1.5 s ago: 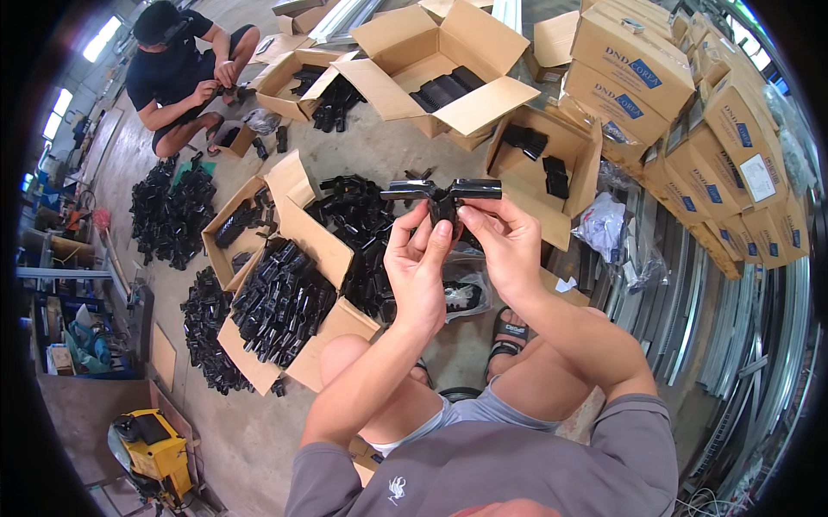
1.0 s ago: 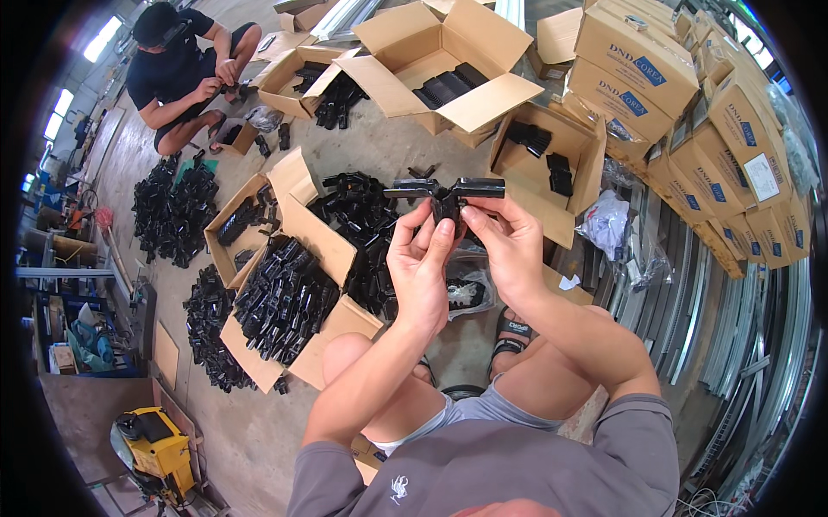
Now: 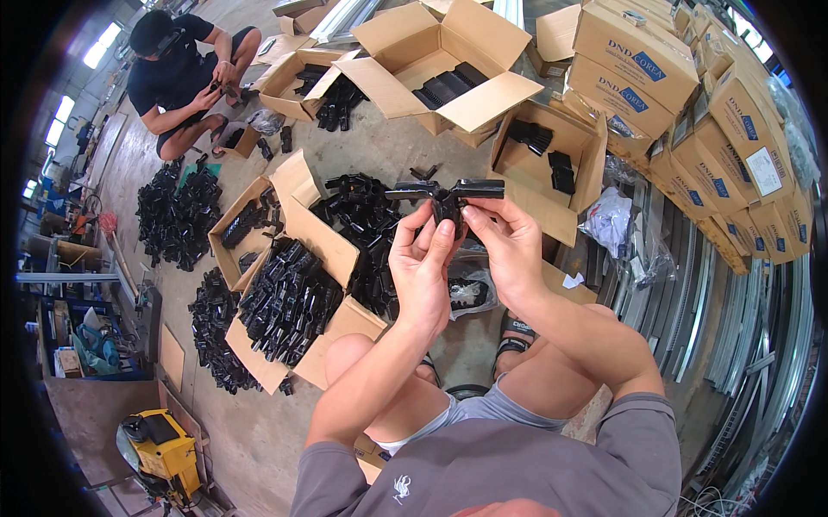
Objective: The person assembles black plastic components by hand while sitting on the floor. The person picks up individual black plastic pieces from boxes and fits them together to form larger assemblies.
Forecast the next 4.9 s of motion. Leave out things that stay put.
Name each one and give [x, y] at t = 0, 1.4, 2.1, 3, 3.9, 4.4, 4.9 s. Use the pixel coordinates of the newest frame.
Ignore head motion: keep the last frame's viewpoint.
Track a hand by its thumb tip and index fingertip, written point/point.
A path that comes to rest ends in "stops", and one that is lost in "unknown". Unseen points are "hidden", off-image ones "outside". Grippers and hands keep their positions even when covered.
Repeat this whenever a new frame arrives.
black T-shaped pipe joint assembly: [446, 195] [440, 198] [439, 198] [441, 198] [445, 198] [429, 217] [431, 225]
right hand: [467, 213]/[466, 197] [459, 211]/[457, 204] [455, 217]/[458, 205] [458, 214]/[456, 202] [456, 220]/[464, 207] [543, 159]/[535, 161] [556, 163]/[557, 162]

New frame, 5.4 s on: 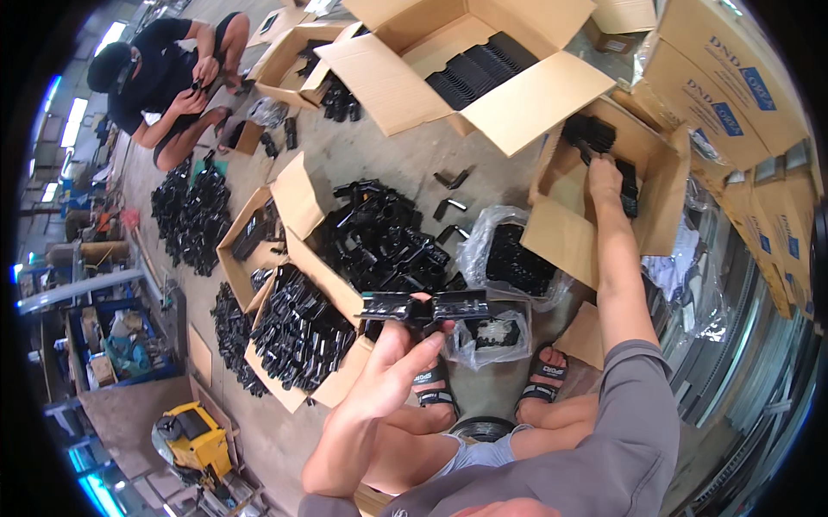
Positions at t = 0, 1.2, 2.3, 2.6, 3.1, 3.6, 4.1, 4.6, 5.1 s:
black T-shaped pipe joint assembly: [423, 310] [392, 390] [503, 402] [496, 408] [487, 410] [456, 384] [433, 378] [434, 366] [444, 372]
black joint half-shell plate: [591, 155] [435, 402] [510, 395] [502, 399] [492, 404] [459, 380] [435, 374] [434, 361] [444, 368]
left hand: [437, 340]/[427, 299] [376, 392]/[431, 367] [515, 413]/[511, 373] [503, 414]/[510, 378] [496, 420]/[500, 387] [459, 403]/[448, 368] [440, 401]/[426, 357] [437, 389]/[421, 347] [448, 390]/[432, 356]
right hand: [595, 164]/[594, 159] [475, 433]/[460, 381] [535, 391]/[521, 381] [508, 427]/[510, 387] [502, 430]/[502, 393] [546, 311]/[534, 295] [540, 260]/[540, 260] [540, 263]/[538, 260] [499, 284]/[497, 273]

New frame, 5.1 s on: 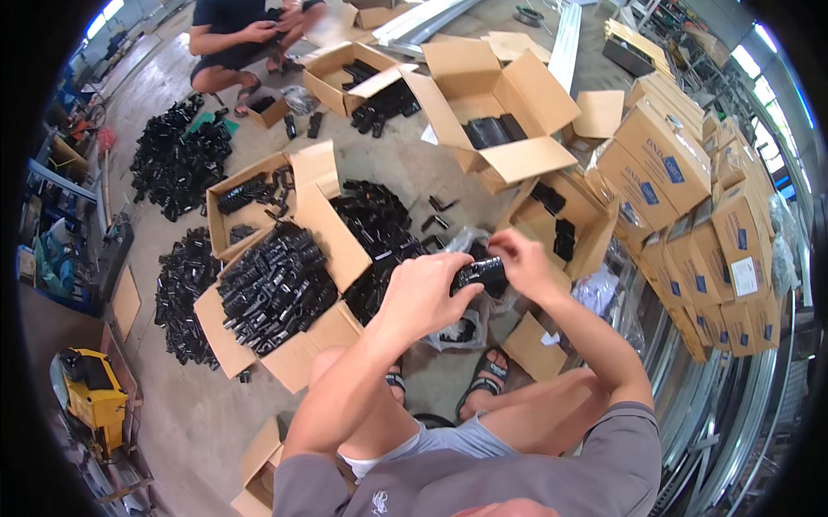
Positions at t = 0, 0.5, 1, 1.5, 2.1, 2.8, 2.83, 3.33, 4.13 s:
black T-shaped pipe joint assembly: [477, 275] [485, 293] [489, 299] [486, 302] [497, 284] [511, 288] [514, 288] [523, 311] [511, 307]
black joint half-shell plate: [479, 271] hidden hidden hidden [498, 281] [514, 277] [518, 279] [524, 307] [514, 301]
small black bolt: [494, 251] [494, 279] [498, 289] [496, 295] hidden hidden hidden hidden hidden
left hand: [479, 289]/[469, 264] [490, 309]/[488, 285] [494, 311]/[491, 287] [493, 313]/[489, 289] [500, 296]/[494, 271] [504, 289]/[501, 273] [506, 292]/[503, 274] [510, 323]/[514, 296] [514, 320]/[511, 293]
right hand: [497, 251]/[496, 244] [502, 294]/[503, 286] [508, 298]/[508, 291] [507, 303]/[505, 289] [515, 286]/[513, 262] [527, 294]/[540, 282] [528, 297]/[543, 286] [526, 328]/[555, 314] [528, 311]/[551, 299]

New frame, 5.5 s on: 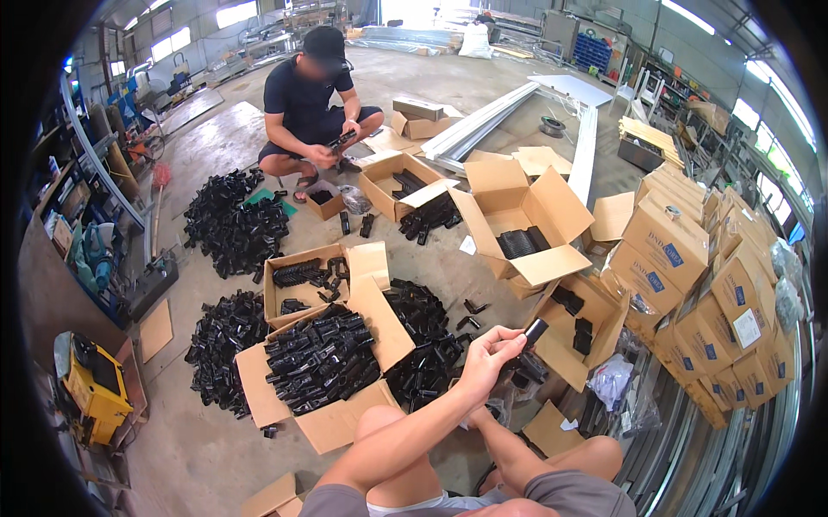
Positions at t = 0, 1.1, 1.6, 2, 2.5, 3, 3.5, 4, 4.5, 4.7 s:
left hand: [522, 338]/[524, 334] [513, 341]/[508, 326] [525, 351]/[519, 334] stops
right hand: [453, 412]/[460, 402] [534, 347]/[534, 339] [542, 355]/[540, 347] [543, 354]/[538, 351] [539, 358]/[536, 353] stops

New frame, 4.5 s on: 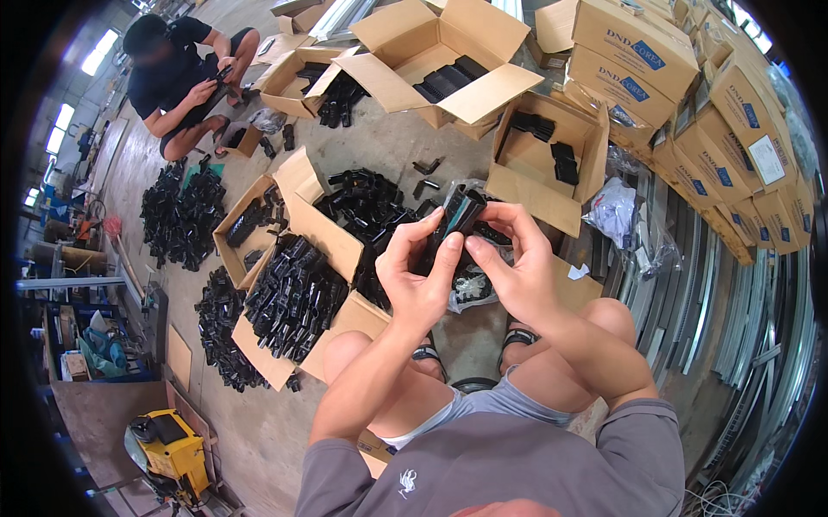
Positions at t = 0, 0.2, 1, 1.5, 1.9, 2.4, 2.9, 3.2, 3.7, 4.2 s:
black T-shaped pipe joint assembly: [457, 222] [457, 223] [486, 261] [500, 228] [490, 229] [476, 224] [449, 227] [451, 233] [436, 238] [395, 216]
black joint half-shell plate: [457, 216] [457, 216] [485, 257] [498, 223] [490, 225] [476, 217] [449, 220] [450, 225] [437, 230] hidden
left hand: [452, 235]/[437, 216] [454, 234]/[438, 213] [486, 251]/[487, 243] [482, 256]/[470, 222] [464, 243]/[455, 219] [437, 215]/[426, 192] [420, 215]/[405, 190] [424, 223]/[413, 196] [411, 219]/[396, 195] [417, 204]/[391, 184]
right hand: [475, 236]/[478, 221] [473, 238]/[477, 225] [515, 197]/[509, 214] [555, 181]/[535, 199] [511, 209]/[511, 209] [501, 214]/[501, 219] [485, 222]/[482, 236] [485, 223]/[483, 245] [496, 208]/[485, 226] [508, 225]/[508, 225]

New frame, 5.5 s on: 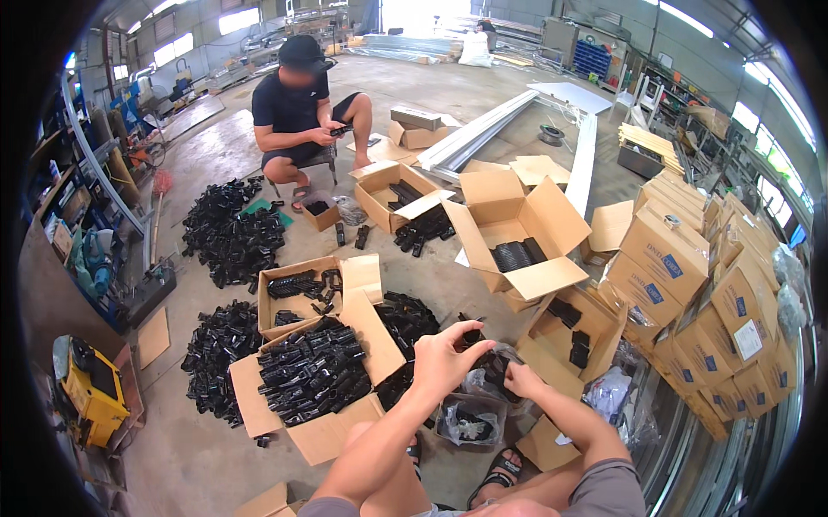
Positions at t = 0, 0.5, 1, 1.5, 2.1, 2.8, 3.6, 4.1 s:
black T-shaped pipe joint assembly: [474, 352] [498, 366] [511, 389] [508, 386] [509, 382] [506, 395] [499, 396] [498, 393]
small black bolt: hidden [524, 359] [521, 375] [518, 373] hidden hidden hidden hidden
left hand: [489, 342]/[478, 325] [493, 352]/[490, 335] [506, 373]/[507, 353] [511, 369]/[509, 353] [511, 367]/[505, 354] [516, 371]/[500, 362] [513, 368]/[493, 360] [510, 365]/[482, 363]
right hand: [508, 378]/[510, 375] [534, 366]/[533, 356] [532, 379]/[534, 371] [524, 375]/[526, 372] [519, 374]/[519, 371] [522, 378]/[519, 374] [518, 377]/[515, 372] [505, 388]/[501, 375]

